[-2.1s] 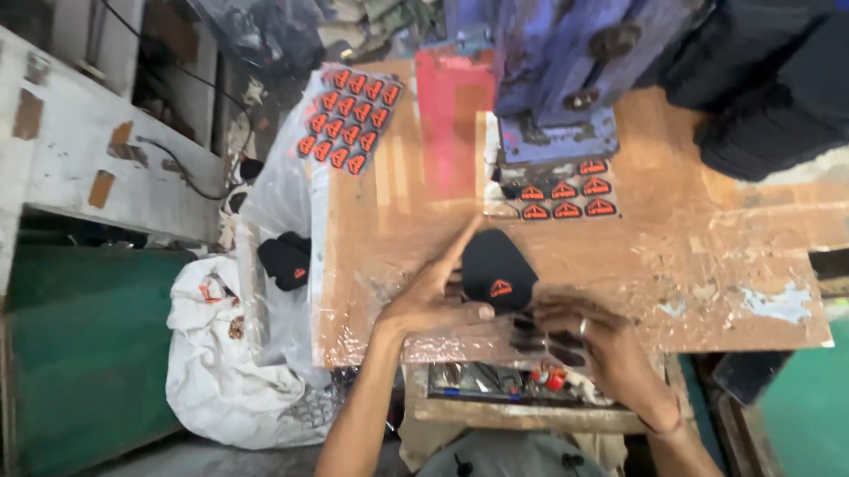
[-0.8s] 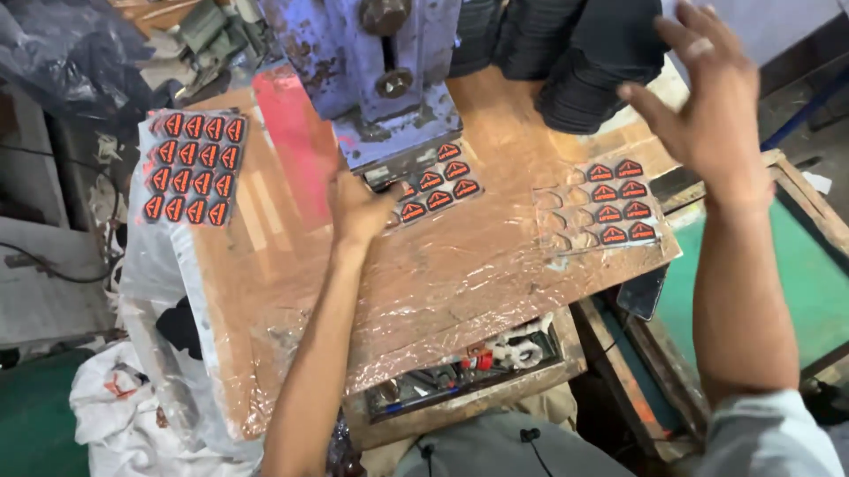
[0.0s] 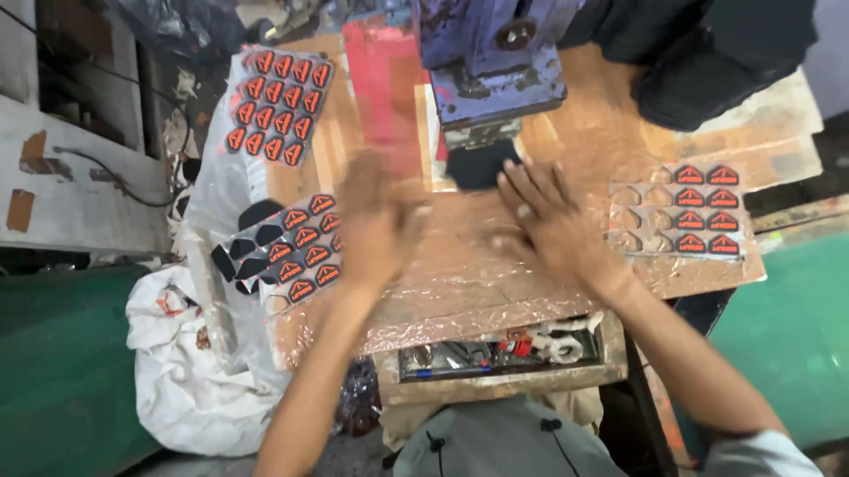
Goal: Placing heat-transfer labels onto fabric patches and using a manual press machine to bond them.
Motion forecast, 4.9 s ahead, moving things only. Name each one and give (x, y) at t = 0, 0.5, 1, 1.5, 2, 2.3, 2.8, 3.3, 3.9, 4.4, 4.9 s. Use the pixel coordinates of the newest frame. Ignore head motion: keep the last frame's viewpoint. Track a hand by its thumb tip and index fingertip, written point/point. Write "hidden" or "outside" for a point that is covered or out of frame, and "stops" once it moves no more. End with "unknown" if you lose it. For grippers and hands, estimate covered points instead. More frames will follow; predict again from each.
clear sheet of orange labels: (677, 212) (677, 212) (700, 214) (466, 208) (472, 181) stops
clear sheet of orange labels: (289, 252) (289, 252) (289, 252) (289, 252) (289, 252) (289, 252) (289, 252) (381, 300) (508, 324) (617, 222) (645, 220)
black fabric patch: (261, 236) (261, 236) (261, 236) (261, 236) (261, 236) (261, 236) (261, 236) (321, 301) (462, 256) (386, 248) (225, 262)
left hand: (422, 210)/(380, 154) (474, 211)/(453, 160) (469, 214)/(450, 164) (461, 216)/(461, 174) (453, 211)/(452, 161) (453, 209)/(451, 160) (429, 217)/(421, 182) (359, 311)/(326, 274) (464, 230)/(448, 244) (437, 273)/(432, 244) (458, 166)/(418, 118)
right hand: (497, 244)/(505, 182) (498, 204)/(500, 151) (745, 225)/(771, 224) (526, 204)/(522, 184) (527, 182)/(529, 146) (524, 182)/(526, 147) (533, 200)/(533, 167) (516, 308)/(524, 237) (526, 344)/(513, 336) (666, 219)/(680, 197) (686, 199)/(691, 186)

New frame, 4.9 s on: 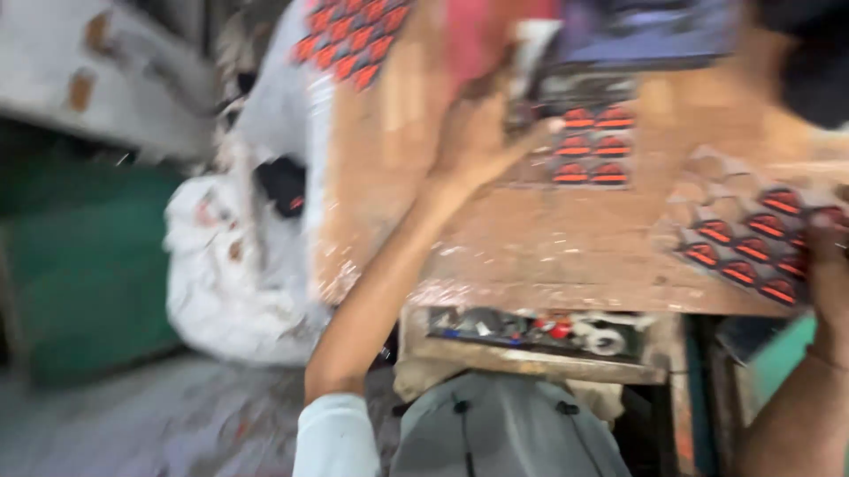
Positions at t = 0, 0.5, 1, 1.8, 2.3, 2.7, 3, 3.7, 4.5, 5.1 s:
clear sheet of orange labels: (564, 139) (523, 163) (393, 236) (371, 217) (371, 217) (371, 217) (371, 217) (371, 217) (371, 217) (356, 223)
clear sheet of orange labels: (743, 232) (803, 239) (803, 239) (803, 239) (803, 239) (803, 239) (824, 268) (596, 110) (589, 108) (604, 111)
black fabric patch: (550, 110) (500, 89) (376, 167) (358, 155) (358, 155) (358, 155) (358, 155) (358, 155) (358, 155) (325, 168)
black fabric patch: hidden outside outside (578, 115) (569, 115) (575, 112) (573, 113) (575, 111) (573, 116) (566, 119)
left hand: (554, 128)/(521, 63) (515, 133)/(491, 64) (392, 206)/(366, 171) (549, 174)/(538, 103) (552, 174)/(551, 114) (553, 178)/(550, 124) (550, 180)/(546, 125) (549, 178)/(548, 125) (548, 174)/(545, 114) (352, 184)/(305, 151)
right hand: (802, 219)/(812, 204) outside outside (583, 196)/(598, 136) (588, 183)/(606, 114) (606, 194)/(626, 134) outside (655, 110)/(654, 85) (655, 94)/(653, 86) (690, 213)/(699, 187)

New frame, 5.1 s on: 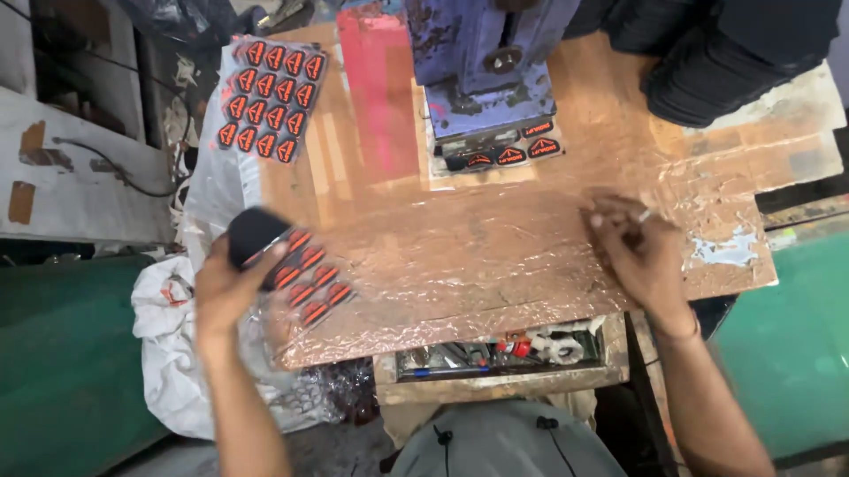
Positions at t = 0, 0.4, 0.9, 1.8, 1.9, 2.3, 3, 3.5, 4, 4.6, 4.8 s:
clear sheet of orange labels: (299, 289) (458, 295) (526, 265) (636, 218) (667, 213) (675, 216) (675, 216) (675, 216) (675, 216) (675, 216) (705, 233)
clear sheet of orange labels: (497, 148) (497, 148) (497, 148) (497, 148) (507, 135) (453, 163) (295, 251) stops
black fabric patch: (259, 242) (432, 245) (452, 233) hidden hidden hidden hidden hidden hidden hidden hidden
black fabric patch: (474, 159) (474, 159) (474, 159) (474, 159) (471, 146) (412, 144) (259, 257) stops
black fabric patch: hidden hidden hidden hidden hidden outside (507, 204) (502, 194) (478, 145) (477, 146) (470, 149)
left hand: (288, 252)/(236, 230) (441, 248)/(433, 236) (457, 223)/(452, 216) (434, 162)/(383, 106) (470, 146)/(426, 89) (437, 174)/(400, 107) (427, 260)/(373, 195) (434, 246)/(394, 191) (469, 196)/(455, 144) (468, 200)/(455, 154) (465, 202)/(450, 158)
right hand: (595, 220)/(597, 195) (491, 255)/(488, 230) (502, 366)/(487, 364) (711, 190)/(719, 172) (747, 185)/(768, 163) (776, 63)/(814, 16) (558, 216)/(554, 195) (512, 291)/(526, 224) (501, 204)/(505, 143) (567, 223)/(607, 168) (739, 245)/(751, 243)

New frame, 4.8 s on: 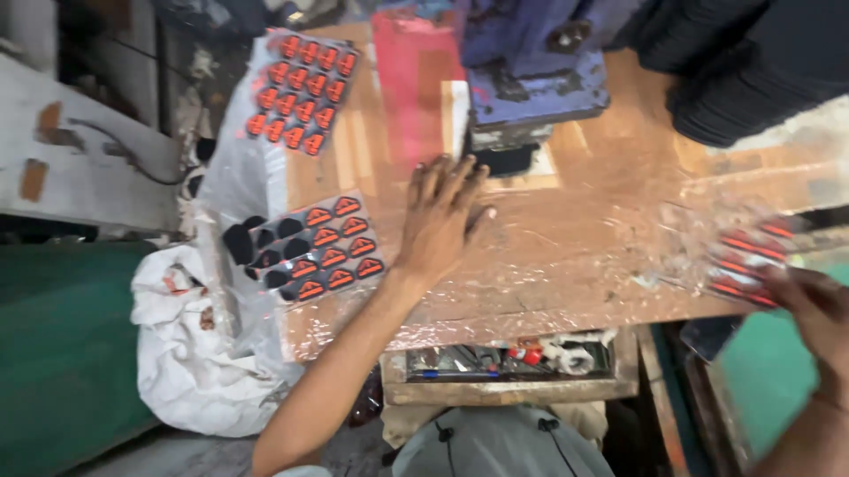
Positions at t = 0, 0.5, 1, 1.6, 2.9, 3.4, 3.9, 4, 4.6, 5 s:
clear sheet of orange labels: (723, 258) (491, 212) (500, 165) (497, 168) (524, 169) (524, 169) (524, 169) (524, 169) (505, 175) (372, 259)
clear sheet of orange labels: (316, 249) (316, 249) (316, 249) (316, 249) (484, 265) (621, 256) (631, 210) (637, 212) (692, 225) (692, 225)
black fabric patch: (276, 252) (276, 252) (276, 252) (276, 252) (466, 261) (483, 256) hidden hidden hidden hidden
black fabric patch: (501, 159) (510, 159) (505, 164) (507, 158) (516, 161) (516, 161) (516, 161) (516, 161) (472, 151) (347, 220)
black fabric patch: hidden hidden hidden hidden (835, 27) (835, 27) (835, 27) (835, 27) (828, 30) outside
left hand: (490, 211)/(479, 166) (489, 229)/(492, 177) (485, 210)/(481, 162) (486, 213)/(482, 166) (468, 234)/(464, 244) (505, 287)/(510, 247) (419, 209)/(377, 149) (473, 182)/(431, 112) (488, 165)/(475, 114) (359, 256)/(344, 210)
right hand: (756, 272)/(767, 271) (571, 242)/(563, 220) (556, 177)/(551, 142) (553, 183)/(548, 146) (520, 237)/(510, 222) (638, 266)/(639, 267) (676, 225)/(696, 204) (688, 230)/(704, 211) (804, 92)/outside outside

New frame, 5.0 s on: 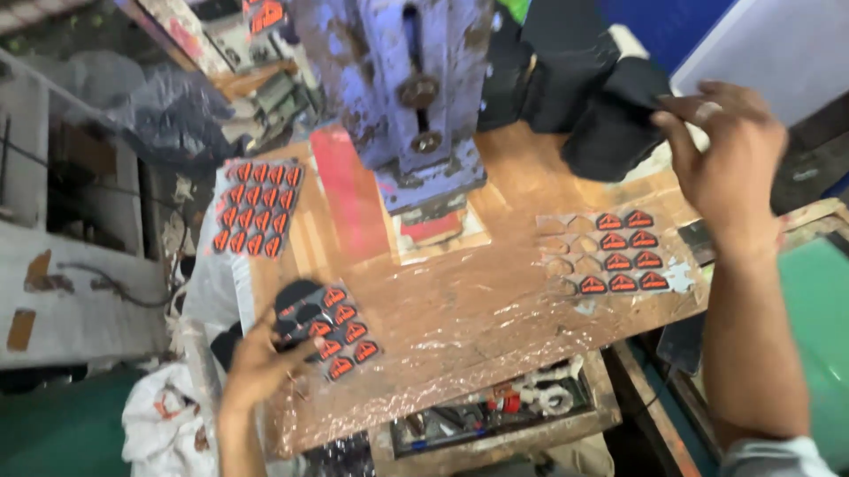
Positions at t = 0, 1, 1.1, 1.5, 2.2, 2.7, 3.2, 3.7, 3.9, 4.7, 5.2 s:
clear sheet of orange labels: (322, 342) (270, 330) (270, 330) (270, 330) (270, 330) (270, 330) (270, 330) (270, 330) (261, 350) (434, 346) (537, 257)
clear sheet of orange labels: (604, 254) (604, 254) (604, 254) (623, 252) (448, 234) (451, 202) (448, 207) (440, 211) stops
black fabric patch: (300, 310) (261, 301) (261, 301) (261, 301) (261, 301) (261, 301) (261, 301) (261, 301) (240, 323) (421, 306) (355, 297)
black fabric patch: (637, 93) (430, 225) (428, 223) (428, 227) (426, 226) (423, 225) (428, 228) (421, 229) stops
left hand: (316, 341)/(298, 301) (431, 274)/(410, 230) (432, 275)/(410, 231) (431, 277)/(412, 237) (433, 277)/(412, 234) (432, 273)/(401, 228) (434, 272)/(405, 229) (356, 289)/(316, 262) (262, 333)/(227, 323) (417, 274)/(419, 285) (402, 315)/(400, 293)
right hand: (650, 132)/(660, 123) (456, 264)/(452, 225) (454, 262)/(452, 227) (635, 263)/(670, 246) (497, 235)/(483, 208) (484, 184)/(481, 180) (486, 188)/(479, 177) (510, 232)/(505, 215) (536, 266)/(529, 250) (475, 352)/(465, 337) (580, 255)/(585, 265)

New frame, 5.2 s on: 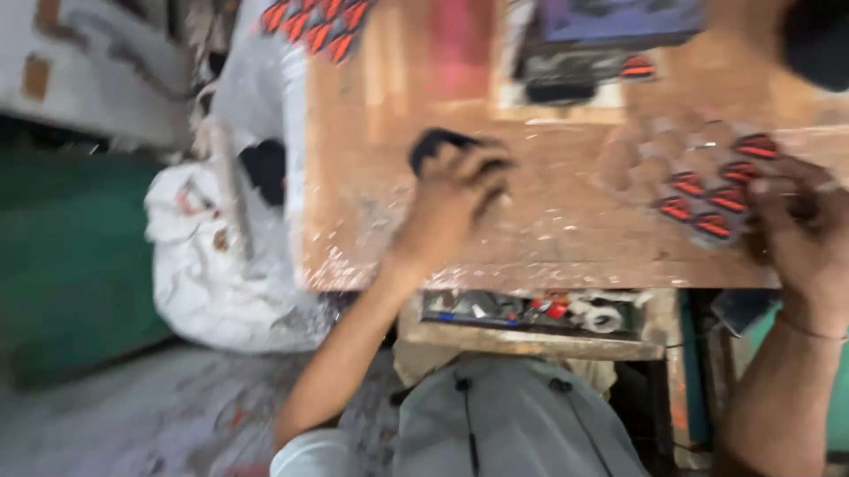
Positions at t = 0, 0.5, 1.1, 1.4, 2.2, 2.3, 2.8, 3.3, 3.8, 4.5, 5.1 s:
clear sheet of orange labels: (690, 179) (705, 179) (791, 193) (791, 193) (791, 193) (791, 193) (796, 212) (564, 143) (554, 77) stops
clear sheet of orange labels: (604, 69) (604, 69) (545, 99) (365, 141) (343, 149) (343, 149) (343, 149) (343, 149) (343, 149) (343, 149) (330, 149)
black fabric patch: (448, 159) (248, 171) hidden hidden hidden hidden hidden hidden hidden hidden hidden
black fabric patch: (560, 90) (560, 90) (517, 100) (343, 162) (324, 176) stops
black fabric patch: hidden hidden outside outside (569, 80) (568, 87) (570, 87) (570, 82) (565, 93) stops
left hand: (496, 198)/(504, 170) (524, 94)/(490, 50) (514, 139)/(477, 34) (348, 199)/(270, 119) (552, 143)/(542, 78) (552, 152)/(541, 86) (547, 155)/(539, 89) (530, 170)/(544, 95) (544, 164)/(539, 107) (551, 160)/(541, 92) (333, 183)/(293, 150)
right hand: (740, 192)/(737, 207) (747, 182)/(746, 170) outside (812, 154)/(807, 143) (588, 145)/(599, 89) (591, 144)/(600, 91) (834, 248)/outside (633, 189)/(622, 178) (611, 102)/(628, 57) (610, 105)/(632, 61) (657, 204)/(666, 183)

